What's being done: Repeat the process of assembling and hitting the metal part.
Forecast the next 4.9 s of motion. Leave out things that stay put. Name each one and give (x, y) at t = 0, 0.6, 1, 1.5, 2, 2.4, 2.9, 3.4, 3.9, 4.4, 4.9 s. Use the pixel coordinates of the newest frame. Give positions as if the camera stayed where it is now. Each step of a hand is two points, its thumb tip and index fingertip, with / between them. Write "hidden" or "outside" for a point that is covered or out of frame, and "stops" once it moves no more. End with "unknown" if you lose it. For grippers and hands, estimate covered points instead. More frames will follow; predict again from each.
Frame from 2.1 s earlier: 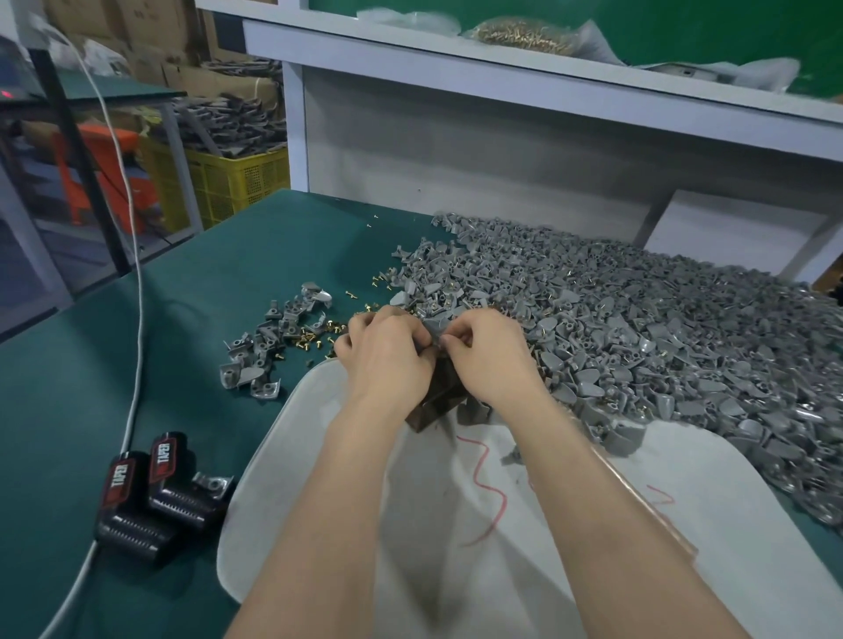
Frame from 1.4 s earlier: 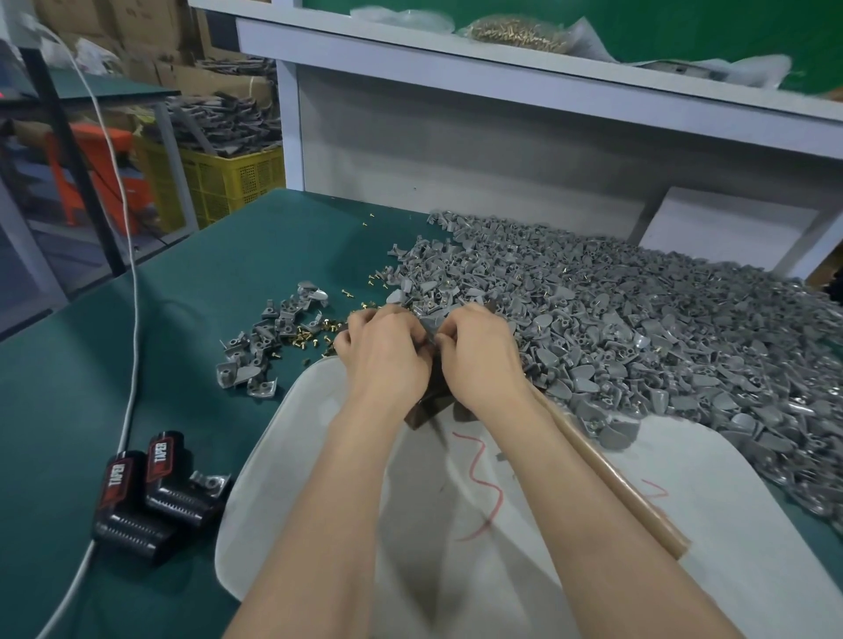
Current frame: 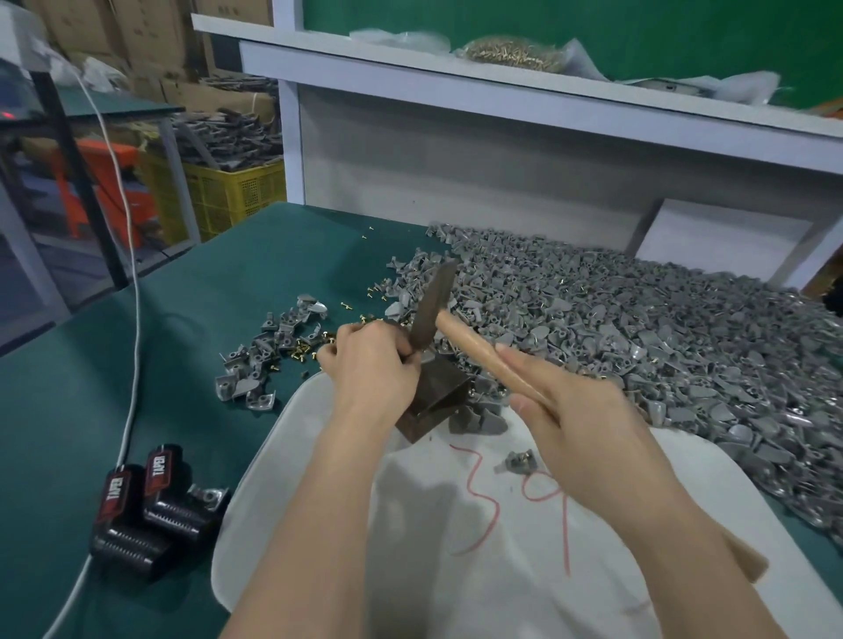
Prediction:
wooden-handled hammer: (582, 424) (594, 433) (564, 441) (581, 447) (581, 447) (581, 447) (581, 447) (572, 455) (653, 462) (652, 449) (644, 473)
small gray metal bracket: (421, 356) (425, 357) (426, 351) (432, 346) (436, 349) (444, 349) (461, 356) (463, 360) (462, 363) stops
left hand: (410, 346)/(410, 359) (402, 346)/(406, 361) (413, 342)/(414, 350) (414, 339)/(423, 334) (416, 339)/(431, 338) (430, 344)/(442, 336) (461, 357)/(463, 351) (461, 351)/(463, 356) (463, 356)/(464, 359) (453, 354)/(459, 358) (455, 355)/(460, 361)
right hand: (506, 389)/(488, 336) (523, 393)/(502, 331) (515, 395)/(509, 371) (434, 343)/(427, 342) (444, 350)/(436, 362) (451, 347)/(441, 356) (465, 353)/(457, 370) (493, 383)/(509, 392) (550, 370)/(538, 358) (549, 363)/(536, 321) (537, 387)/(520, 347)

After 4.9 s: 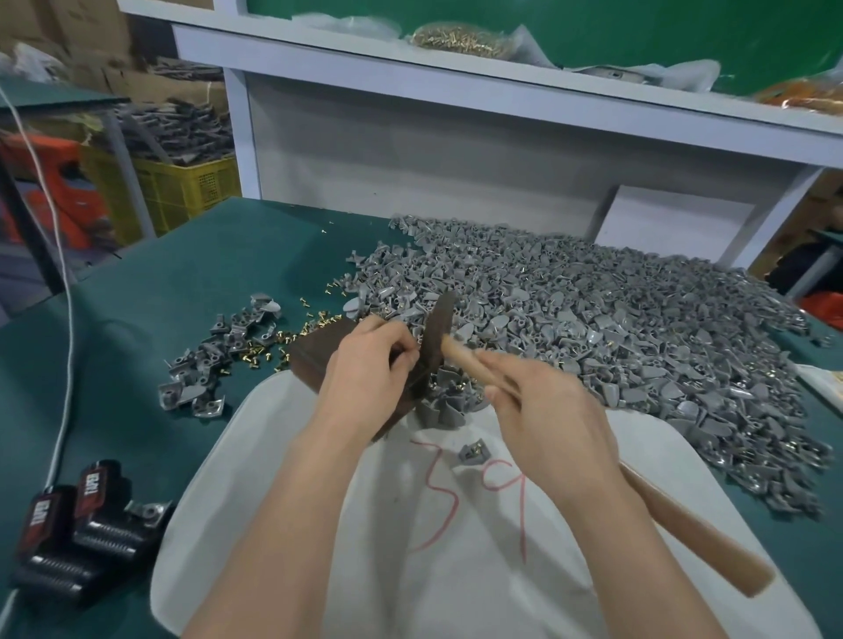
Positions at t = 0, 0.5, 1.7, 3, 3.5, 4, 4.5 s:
wooden-handled hammer: (589, 455) (592, 461) (527, 425) stops
small gray metal bracket: hidden hidden hidden (307, 271) (329, 252) (329, 277) (391, 352)
left hand: (411, 349)/(416, 354) (400, 349)/(407, 354) (246, 292)/(230, 276) (287, 269)/(292, 264) (320, 249)/(326, 247) (305, 272)/(311, 274) (383, 344)/(386, 335)
right hand: (491, 376)/(474, 337) (508, 380)/(499, 346) (334, 288)/(330, 263) (315, 250)/(314, 282) unknown

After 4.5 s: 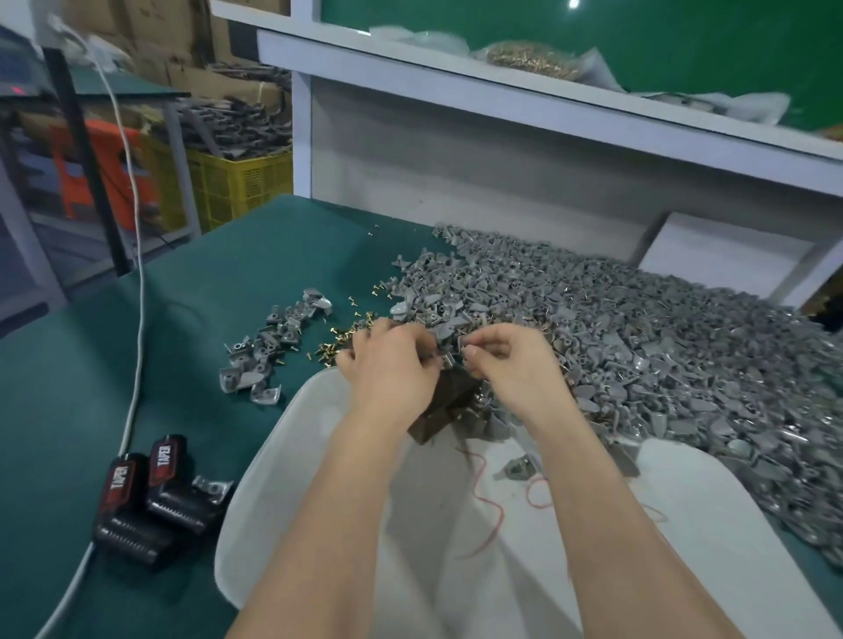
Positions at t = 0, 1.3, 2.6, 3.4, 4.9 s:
wooden-handled hammer: (583, 445) (583, 445) (583, 445) (620, 444) (561, 424)
right hand: (468, 350)/(460, 344) (447, 347)/(443, 352) (447, 345)/(444, 351) (534, 358)/(539, 331) (459, 345)/(439, 338)

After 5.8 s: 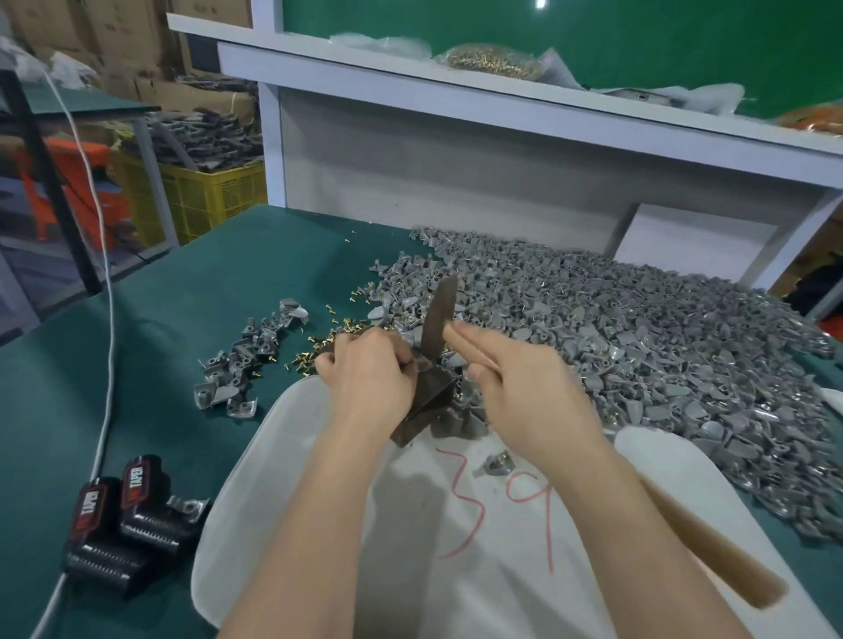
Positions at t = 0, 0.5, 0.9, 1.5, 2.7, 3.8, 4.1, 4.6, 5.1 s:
wooden-handled hammer: (595, 451) (553, 430) (582, 439) (624, 468) (604, 476) (561, 447) stops
small gray metal bracket: (420, 361) (420, 363) (411, 340) (439, 360) (393, 339) hidden hidden hidden hidden
left hand: (403, 352)/(410, 363) (403, 352)/(412, 354) (407, 345)/(415, 338) (430, 359)/(433, 356) (400, 335)/(406, 333) (297, 383)/(297, 358) (287, 372)/(297, 340) (205, 331)/(192, 301) (218, 334)/(201, 307)
right hand: (473, 359)/(448, 313) (457, 337)/(425, 313) (498, 350)/(465, 329) (508, 362)/(486, 315) (522, 360)/(526, 352) (491, 355)/(510, 365) (432, 312)/(435, 302) (270, 360)/(263, 370) (281, 365)/(275, 368)

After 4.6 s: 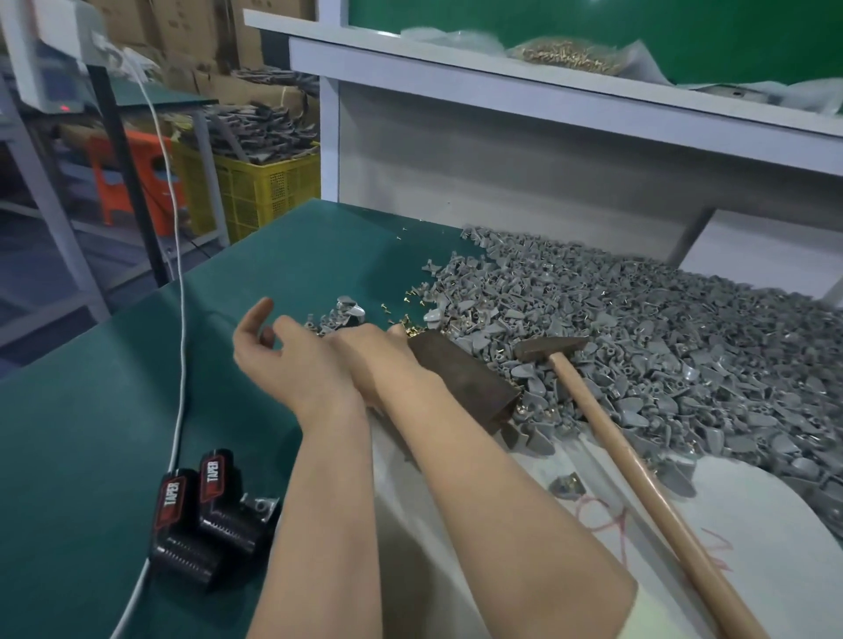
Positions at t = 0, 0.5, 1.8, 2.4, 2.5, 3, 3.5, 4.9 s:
small gray metal bracket: hidden hidden (419, 289) (303, 288) (305, 289) (307, 288) (374, 281) (472, 366)
left hand: (277, 329)/(267, 299) (289, 333)/(275, 305) (423, 298)/(426, 292) (295, 301)/(298, 303) (299, 300)/(302, 303) (301, 296)/(307, 303) (367, 281)/(368, 289) (456, 361)/(467, 361)
right hand: (332, 359)/(323, 368) (341, 365)/(333, 367) (425, 285)/(423, 276) (364, 353)/(353, 355) (355, 350)/(349, 352) (357, 345)/(356, 344) (410, 298)/(399, 288) (480, 355)/(477, 360)

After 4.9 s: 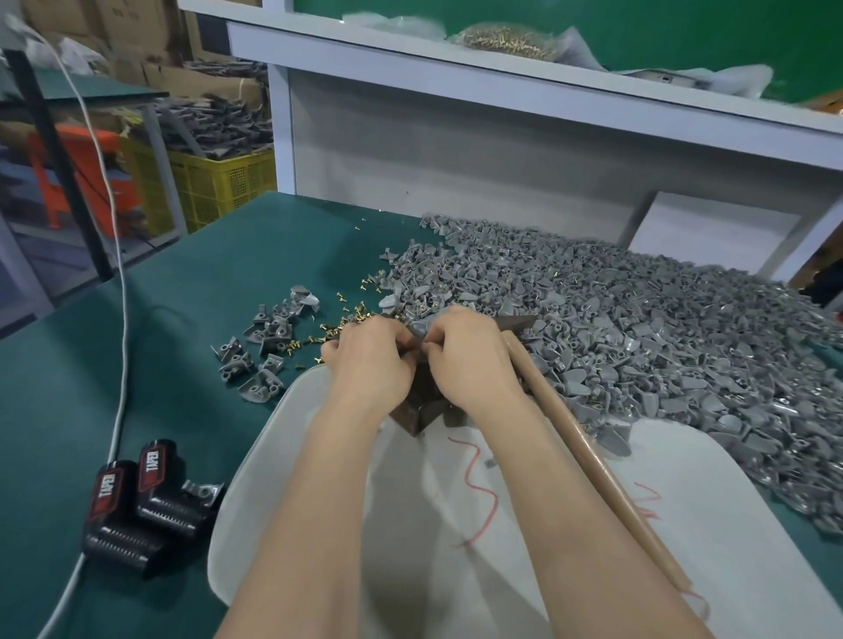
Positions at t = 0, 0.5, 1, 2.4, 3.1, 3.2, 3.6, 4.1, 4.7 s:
wooden-handled hammer: (589, 456) (589, 456) (589, 456) (589, 456) (589, 456) (589, 456) (578, 458) (606, 401) (593, 416)
right hand: (428, 335)/(426, 341) (431, 345)/(430, 354) (426, 338)/(428, 346) (430, 339)/(430, 345) (433, 341)/(432, 347) (433, 335)/(431, 340) (514, 381)/(532, 385) (520, 321)/(515, 273) (508, 336)/(500, 288)

